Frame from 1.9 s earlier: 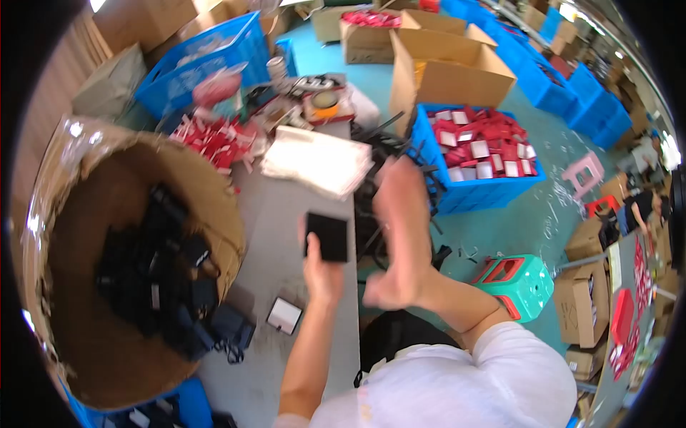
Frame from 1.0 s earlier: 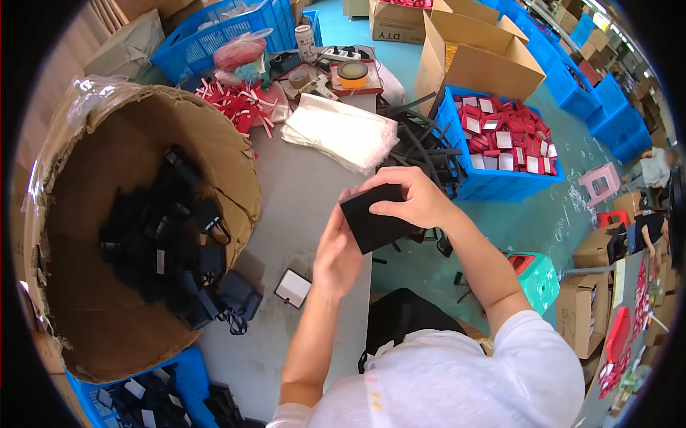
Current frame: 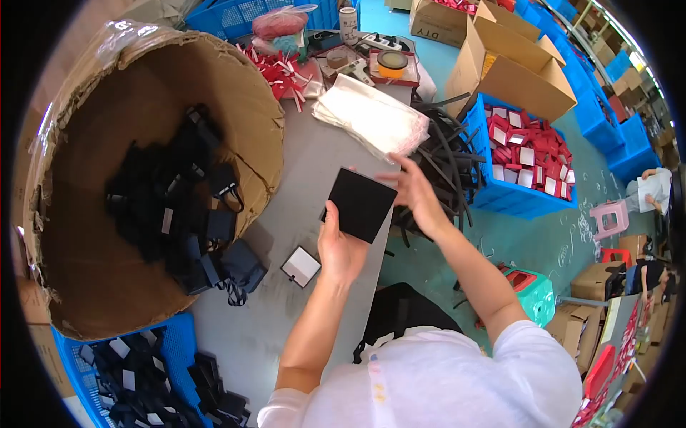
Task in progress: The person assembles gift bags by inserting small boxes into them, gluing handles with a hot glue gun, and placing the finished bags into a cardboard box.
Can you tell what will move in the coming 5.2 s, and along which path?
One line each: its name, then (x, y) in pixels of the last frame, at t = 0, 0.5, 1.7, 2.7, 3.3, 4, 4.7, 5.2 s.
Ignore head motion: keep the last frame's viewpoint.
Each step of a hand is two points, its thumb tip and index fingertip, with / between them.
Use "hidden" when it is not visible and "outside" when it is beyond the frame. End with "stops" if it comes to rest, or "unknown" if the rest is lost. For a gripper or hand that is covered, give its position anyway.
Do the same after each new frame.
black foam square: (359, 204) (341, 220) (286, 382) (282, 412) (278, 398) hidden hidden hidden
small navy box tray: (301, 266) (305, 264) (291, 382) (283, 412) (278, 398) hidden hidden hidden
navy gift bag: (242, 266) (242, 266) (242, 278) (280, 380) (277, 352) hidden hidden hidden
navy gift bag: hidden hidden hidden (236, 325) (236, 325) (244, 297) (281, 406) (250, 376)
left hand: (326, 199)/(350, 174) (319, 277)/(289, 251) (312, 374)/(290, 373) (296, 376)/(261, 392) (297, 392)/(264, 394) (341, 425)/outside (293, 388)/(270, 411) (260, 413)/(237, 412)
right hand: (412, 172)/(389, 161) (367, 197)/(360, 192) (255, 270)/(217, 263) (254, 370)/(264, 373) (252, 348)/(260, 345) (257, 297)/(224, 289) (272, 401)/(259, 402) (229, 371)/(241, 373)

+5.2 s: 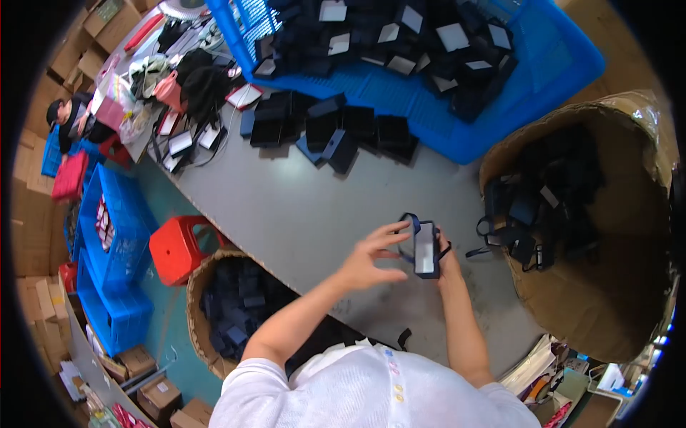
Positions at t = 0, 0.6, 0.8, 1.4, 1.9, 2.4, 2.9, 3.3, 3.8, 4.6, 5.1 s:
navy gift bag: (427, 249) (449, 253) (446, 261) (440, 276) (340, 307) hidden hidden hidden hidden hidden hidden
box tray with black foam: hidden (359, 219) (362, 225) (416, 273) hidden hidden hidden hidden hidden hidden hidden
navy gift bag: hidden hidden hidden (511, 238) (511, 238) (436, 249) (407, 271) (432, 251) (441, 254) (448, 271) (435, 276)
box tray with black foam: hidden (327, 145) (327, 145) (327, 145) (327, 145) (327, 145) (327, 145) (327, 145) (344, 229) (338, 232) (411, 273)
left hand: (404, 272)/(405, 227) (338, 234)/(358, 225) (358, 241)/(353, 207) (403, 295)/(428, 252) (341, 310)/(347, 296) (418, 301)/(408, 257) (407, 296)/(395, 243) (354, 183)/(333, 148) (326, 241)/(342, 237) (358, 242)/(318, 223) (402, 297)/(413, 248)
right hand: (441, 225)/(425, 230) (469, 238)/(455, 238) (469, 243)/(458, 244) (456, 254)/(449, 257) (450, 263)/(465, 238) (455, 246)/(449, 242) (426, 243)/(414, 237) (450, 233)/(429, 239) (460, 236)/(440, 242) (468, 257)/(448, 258) (454, 258)/(447, 259)

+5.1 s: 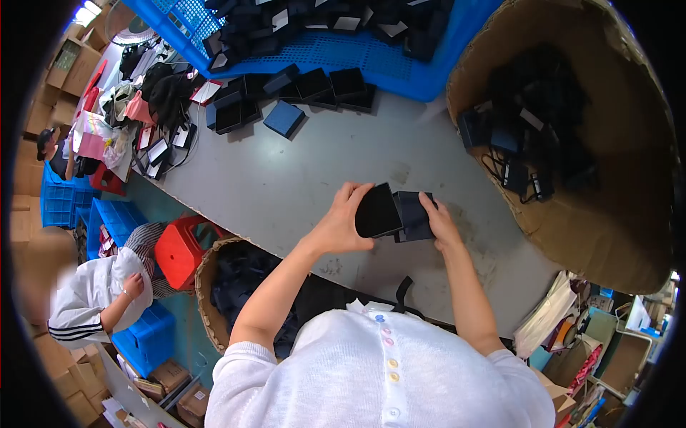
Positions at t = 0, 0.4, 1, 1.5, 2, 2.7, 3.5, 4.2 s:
navy gift bag: (414, 215) (404, 226) hidden hidden hidden hidden hidden hidden
box tray with black foam: (377, 211) (376, 231) hidden hidden hidden hidden hidden hidden
navy gift bag: hidden hidden (524, 175) (478, 185) (426, 208) (419, 172) (393, 185) (358, 173)
blue box tray with white lining: (284, 119) (284, 119) (284, 119) (284, 119) (284, 119) (287, 124) (323, 187) (323, 187)
navy box tray with white lining: hidden hidden hidden hidden (223, 161) (223, 161) (229, 163) (210, 179)
navy box tray with white lining: hidden hidden hidden hidden (233, 171) (233, 171) (233, 171) (184, 164)
left hand: (374, 239)/(375, 185) (368, 254)/(380, 203) (300, 276)/(295, 265) (392, 249)/(386, 211) (425, 231)/(421, 182) (305, 121)/(284, 93) (227, 172)/(219, 181) (180, 172)/(183, 174)
right hand: (428, 191)/(427, 197) (415, 201)/(413, 205) (456, 180)/(477, 166) (479, 190)/(483, 170) (441, 190)/(440, 174) (436, 154)/(424, 161) (407, 166)/(398, 175) (368, 151)/(362, 162)

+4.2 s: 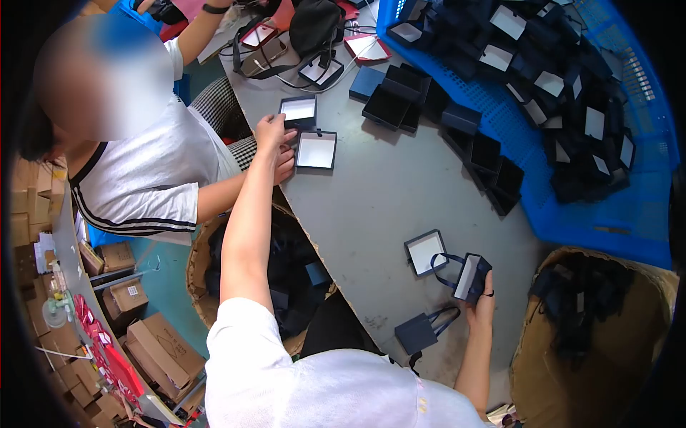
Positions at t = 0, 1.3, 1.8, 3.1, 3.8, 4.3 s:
navy gift bag: (472, 278) (504, 328) (515, 335) (501, 343) (505, 305) (488, 330)
blue box tray with white lining: (426, 254) (409, 255) (465, 215) (528, 157) stops
navy box tray with white lining: (298, 111) (311, 124) hidden hidden hidden hidden
box tray with black foam: (386, 108) (386, 108) (386, 108) (386, 108) (437, 166) (440, 240)
box tray with black foam: hidden hidden hidden hidden (440, 192) (461, 246)
small blue box tray: (366, 82) (366, 82) (366, 82) (366, 82) (413, 156) (431, 205)
left hand: (284, 113)/(283, 114) (420, 281)/(427, 246) (480, 250)/(503, 213) (452, 237)/(451, 200) (432, 185)/(423, 164) (400, 292)/(391, 285)
right hand: (494, 269)/(478, 268) (523, 331)/(511, 320) (531, 338)/(522, 327) (516, 349)/(507, 337) (525, 304)/(513, 296) (507, 332)/(497, 323)

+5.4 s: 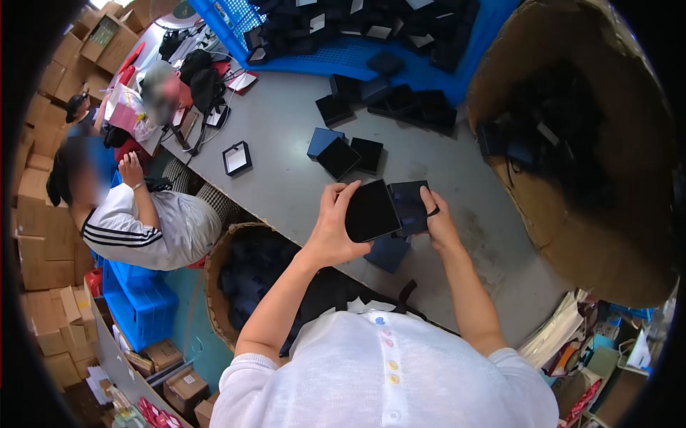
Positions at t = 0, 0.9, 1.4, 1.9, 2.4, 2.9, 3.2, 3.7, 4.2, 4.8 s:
navy gift bag: (411, 208) (355, 252) hidden hidden hidden hidden hidden hidden hidden hidden
navy gift bag: (388, 251) (388, 251) (374, 241) (396, 230) (431, 216) (447, 221) (442, 220) (435, 226) (430, 227) hidden
box tray with black foam: (339, 157) (339, 157) (339, 157) (339, 157) (339, 157) (356, 208) (354, 209) (407, 222) (414, 220) hidden
left hand: (369, 237)/(360, 181) (363, 248)/(350, 211) (349, 255)/(339, 237) (411, 260)/(400, 200) (407, 227)/(399, 170) (339, 221)/(372, 203) (358, 226)/(338, 190) (400, 243)/(416, 199) (418, 241)/(429, 190) (282, 268)/(278, 251)
right hand: (426, 186)/(415, 196) (360, 249)/(371, 241) (375, 264)/(384, 225) (407, 214)/(407, 199) (446, 196)/(431, 198) (467, 203)/(455, 206) (462, 200)/(455, 205) (450, 204)/(448, 207) (444, 206)/(443, 209) (559, 157)/(570, 166)

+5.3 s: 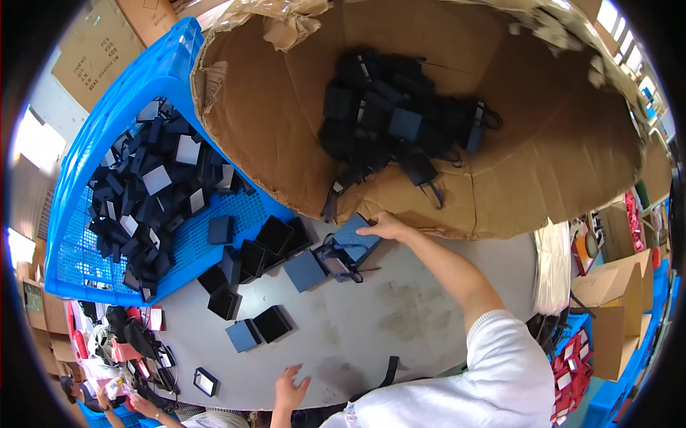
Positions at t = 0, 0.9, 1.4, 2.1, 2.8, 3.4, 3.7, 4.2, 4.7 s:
navy gift bag: (357, 238) (322, 373) (347, 326) (326, 372) hidden hidden hidden hidden hidden
navy gift bag: (336, 260) (324, 290) (324, 290) (324, 290) (317, 342) (333, 353) (335, 348) (324, 349) (318, 341)
navy gift bag: (305, 271) (283, 313) stops
left hand: (313, 379)/(304, 367) (352, 376)/(301, 355) (285, 342)/(261, 315) (330, 386)/(302, 361) (340, 360)/(294, 336) (348, 381)/(310, 347) (346, 380)/(300, 341) (336, 371)/(297, 339) (332, 365)/(283, 341)
right hand: (361, 233)/(368, 226) (318, 328)/(316, 328) (345, 302)/(343, 305) (319, 351)/(319, 344) (319, 362)/(295, 340) (310, 336)/(317, 337) (309, 331)/(312, 337) (300, 337)/(302, 332) (313, 332)/(318, 334)

